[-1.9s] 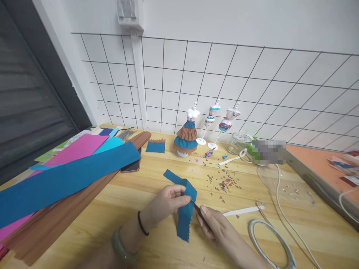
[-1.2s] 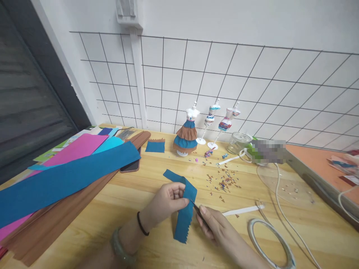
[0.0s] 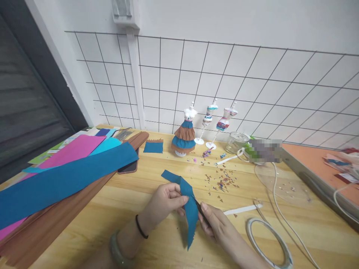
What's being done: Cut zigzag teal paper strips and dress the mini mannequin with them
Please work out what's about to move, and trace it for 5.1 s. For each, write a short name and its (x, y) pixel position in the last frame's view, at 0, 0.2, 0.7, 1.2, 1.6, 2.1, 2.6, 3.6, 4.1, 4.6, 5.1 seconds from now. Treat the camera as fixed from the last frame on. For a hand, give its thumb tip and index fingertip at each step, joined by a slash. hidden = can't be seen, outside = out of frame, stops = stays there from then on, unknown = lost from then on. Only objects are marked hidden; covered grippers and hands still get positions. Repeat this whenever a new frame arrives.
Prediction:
small black and yellow thread snips: (201, 211) (202, 211) (202, 210) (203, 211) (204, 210) (208, 203) (204, 211) (200, 216) stops
left hand: (193, 199)/(188, 198) (193, 198)/(188, 198) (193, 198)/(188, 199) (194, 200)/(190, 199) (193, 201)/(191, 198) (194, 201)/(190, 197) (194, 203)/(194, 193) (194, 205)/(189, 184) (194, 206)/(189, 190) (195, 207)/(188, 190) (194, 207)/(189, 195)
right hand: (199, 202)/(203, 225) (201, 202)/(203, 226) (200, 201)/(205, 224) (201, 200)/(206, 225) (203, 200)/(207, 224) (209, 198)/(197, 203) (191, 215)/(198, 224) (199, 204)/(197, 225) stops

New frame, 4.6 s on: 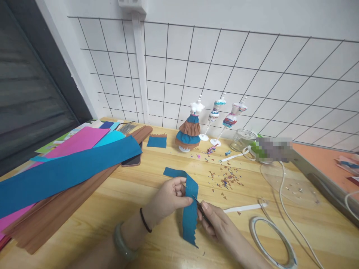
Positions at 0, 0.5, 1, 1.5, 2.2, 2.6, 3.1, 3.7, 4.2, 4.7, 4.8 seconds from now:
narrow teal paper strip with zigzag edge: (192, 195) (192, 195) (192, 194) (193, 194) (196, 201) (199, 200) (199, 201) (193, 199) (191, 203) stops
small black and yellow thread snips: (203, 211) (202, 211) (202, 211) (202, 210) (207, 207) (207, 204) (207, 204) (208, 204) (203, 209) stops
left hand: (198, 203)/(191, 185) (198, 203)/(192, 190) (198, 200)/(194, 190) (197, 197)/(193, 188) (198, 199)/(194, 193) (199, 200)/(196, 197) (198, 197)/(194, 195) (197, 193)/(191, 195) (195, 197)/(193, 184) stops
right hand: (201, 201)/(200, 221) (201, 201)/(200, 223) (200, 201)/(201, 222) (201, 201)/(203, 223) (204, 199)/(195, 217) (205, 196)/(202, 215) (205, 196)/(205, 215) (194, 209)/(198, 218) (203, 200)/(197, 218) (202, 201)/(199, 223) (202, 200)/(199, 222)

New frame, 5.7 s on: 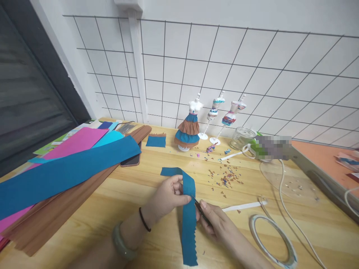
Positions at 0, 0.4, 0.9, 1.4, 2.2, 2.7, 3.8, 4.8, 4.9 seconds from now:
narrow teal paper strip with zigzag edge: (190, 205) (189, 205) (190, 205) (190, 204) (191, 205) (196, 203) (199, 202) (188, 206) (188, 207)
small black and yellow thread snips: (202, 211) (201, 211) (201, 210) (201, 210) (202, 210) (206, 208) (206, 204) (202, 208) (201, 208)
left hand: (195, 199)/(193, 186) (195, 199)/(193, 185) (196, 197)/(192, 187) (196, 196)/(193, 185) (197, 196)/(193, 187) (197, 196)/(193, 188) (196, 194)/(193, 190) (193, 189)/(189, 190) (193, 188)/(189, 190)
right hand: (200, 199)/(197, 221) (200, 199)/(197, 221) (200, 199)/(199, 221) (200, 199)/(199, 220) (201, 198)/(201, 220) (202, 196)/(206, 220) (205, 194)/(208, 216) (202, 197)/(196, 214) (202, 198)/(196, 216)

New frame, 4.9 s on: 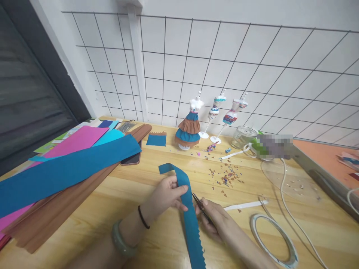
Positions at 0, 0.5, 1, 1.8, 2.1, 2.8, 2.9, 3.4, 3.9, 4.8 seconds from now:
narrow teal paper strip with zigzag edge: (188, 205) (190, 207) (190, 208) (191, 208) (191, 208) (196, 204) (197, 204) (199, 200) (200, 201) (192, 208)
left hand: (193, 187)/(190, 189) (198, 201)/(193, 192) (199, 200)/(194, 193) (199, 198)/(193, 193) (198, 194)/(190, 192) (196, 193)/(192, 191) (196, 193)/(193, 191) (197, 197)/(194, 193) (197, 197)/(193, 192) (194, 189)/(192, 189)
right hand: (202, 197)/(197, 215) (200, 200)/(197, 218) (200, 200)/(199, 220) (200, 200)/(200, 219) (200, 200)/(200, 219) (201, 196)/(205, 217) (202, 195)/(203, 215) (204, 193)/(206, 214) (203, 193)/(206, 215) (195, 205)/(198, 213)

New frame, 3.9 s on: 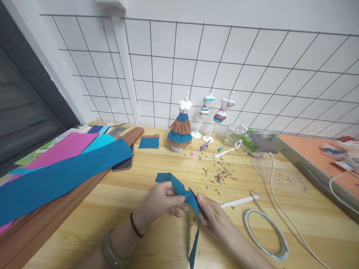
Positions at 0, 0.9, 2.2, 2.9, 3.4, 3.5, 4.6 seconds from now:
narrow teal paper strip with zigzag edge: (193, 202) (185, 210) stops
small black and yellow thread snips: (199, 204) (198, 204) (194, 211) stops
left hand: (190, 198)/(186, 194) (186, 191)/(185, 190) (192, 206)/(189, 198) (187, 190)/(182, 194) (186, 191)/(182, 193) (187, 192)/(183, 195) (192, 203)/(186, 194)
right hand: (196, 194)/(200, 216) (188, 207)/(192, 215) (191, 203)/(193, 221) stops

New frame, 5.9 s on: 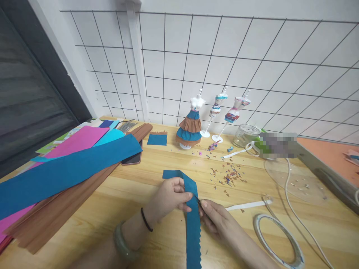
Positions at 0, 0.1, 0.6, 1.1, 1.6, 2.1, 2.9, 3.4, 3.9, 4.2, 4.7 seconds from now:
small black and yellow thread snips: (203, 208) (203, 208) (204, 206) (205, 204) (205, 202) (208, 197) (204, 207) stops
left hand: (199, 194)/(191, 191) (198, 193)/(192, 192) (199, 197)/(193, 192) (201, 199)/(197, 195) (201, 199)/(199, 196) (198, 193)/(197, 194) (201, 200)/(194, 192) stops
right hand: (201, 199)/(202, 218) (201, 199)/(202, 217) (204, 197)/(205, 216) (205, 195)/(205, 213) (205, 195)/(205, 214) (207, 193)/(198, 201) (203, 197)/(200, 214) (201, 199)/(200, 218) stops

